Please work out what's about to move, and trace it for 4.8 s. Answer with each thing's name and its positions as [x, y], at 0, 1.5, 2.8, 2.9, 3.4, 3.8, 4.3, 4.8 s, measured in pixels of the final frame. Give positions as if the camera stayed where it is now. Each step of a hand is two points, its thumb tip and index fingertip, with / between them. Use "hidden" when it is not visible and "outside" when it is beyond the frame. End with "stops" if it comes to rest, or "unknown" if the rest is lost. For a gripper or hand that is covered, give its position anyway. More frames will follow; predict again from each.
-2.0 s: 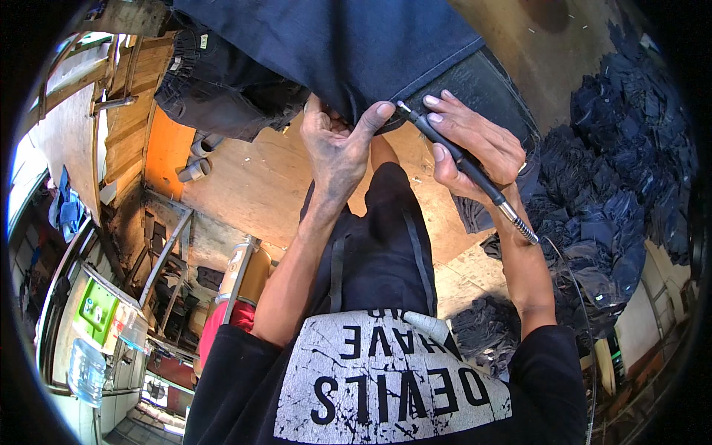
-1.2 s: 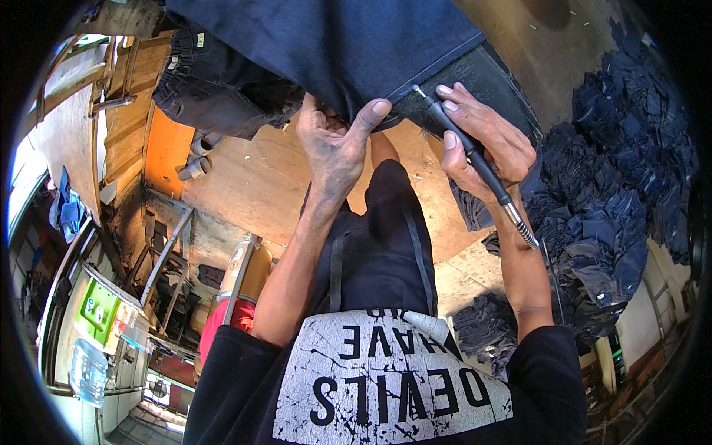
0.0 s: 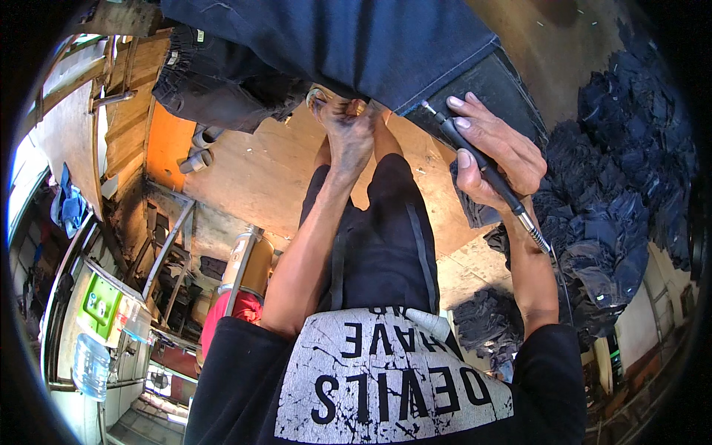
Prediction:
black rotary tool with flexible shaft: [482, 166] [485, 167] [493, 177] [493, 177] [495, 164] [495, 162] [501, 157] [509, 148]
dark blue denim shorts: [339, 44] [346, 50] [352, 55] [352, 55] [350, 49] stops
left hand: [376, 98]/[372, 99] [365, 98]/[362, 98] [388, 94]/[372, 81] [388, 93]/[373, 81] [384, 91]/[371, 88] [383, 91]/[364, 83] [395, 94]/[346, 73] [391, 94]/[356, 79]
right hand: [466, 143]/[461, 122] [464, 147]/[461, 125] [475, 156]/[473, 134] [474, 156]/[472, 134] [477, 141]/[475, 118] [476, 141]/[475, 119] [486, 133]/[486, 110] [494, 126]/[496, 101]

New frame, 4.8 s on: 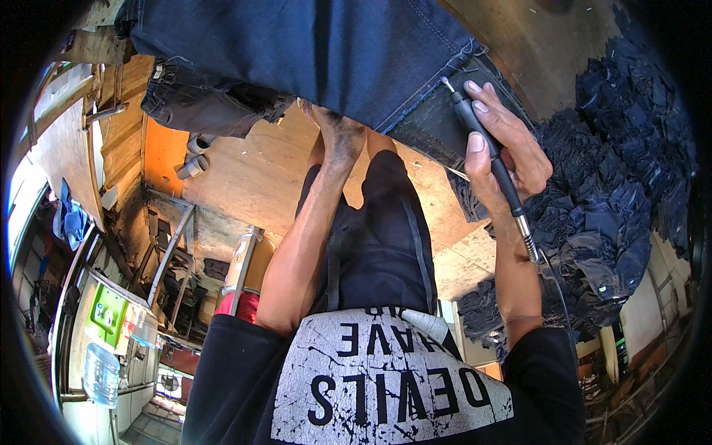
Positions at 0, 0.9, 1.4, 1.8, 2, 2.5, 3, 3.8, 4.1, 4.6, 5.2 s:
black rotary tool with flexible shaft: [491, 155] [473, 173] [566, 167] [502, 84] [546, 138] [551, 238] [509, 263] [486, 280] [511, 221] [521, 186] [566, 150]
dark blue denim shorts: [326, 53] [322, 58] [285, 12] [309, 15] [359, 57] [482, 155] [286, 179] [180, 93] stops
dark blue denim shorts with white label: hidden hidden [509, 163] [509, 163] [509, 163] [509, 163] [509, 163] [509, 163] [509, 163] [506, 162] [534, 190]
left hand: [371, 98]/[336, 84] [370, 96]/[343, 83] [186, 79]/[154, 72] outside [241, 48]/[225, 22] [503, 197]/[489, 182] [302, 230]/[306, 224] [238, 171]/[237, 160] [227, 163]/[222, 149] [384, 204]/[385, 176] [466, 208]/[445, 196]
right hand: [474, 131]/[475, 104] [453, 152]/[449, 129] [577, 124]/[570, 100] [476, 32]/[492, 23] [537, 95]/[547, 87] [558, 217]/[566, 214] [511, 234]/[523, 228] [496, 260]/[503, 253] [508, 198]/[524, 203] [517, 169]/[530, 170] [545, 123]/[575, 109]

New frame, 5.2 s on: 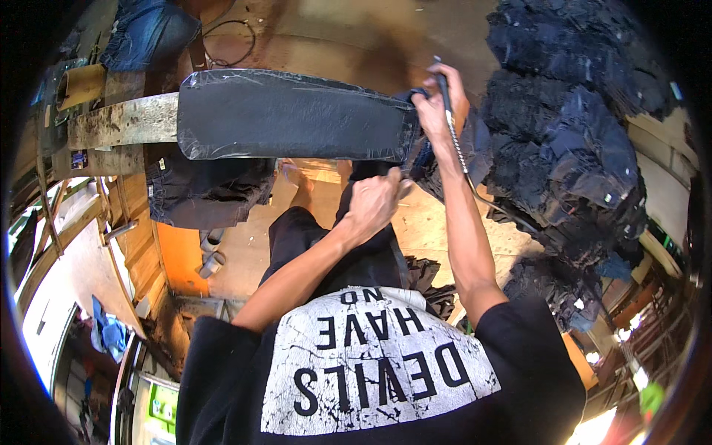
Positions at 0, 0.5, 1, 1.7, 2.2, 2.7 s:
black rotary tool with flexible shaft: [446, 100] [304, 115] [343, 111] [280, 118] [269, 137] [271, 136]
dark blue denim shorts with white label: [447, 142] [255, 108] [264, 111] [254, 115] stops
left hand: [407, 183]/[390, 184] [209, 137]/[165, 126] [224, 119]/[171, 101] [245, 124]/[216, 97] [238, 127]/[206, 101] [238, 125]/[204, 102]
right hand: [421, 94]/[433, 71] [268, 120]/[280, 86] [305, 121]/[324, 84] [260, 114]/[260, 97] [254, 133]/[243, 117] [256, 133]/[244, 116]

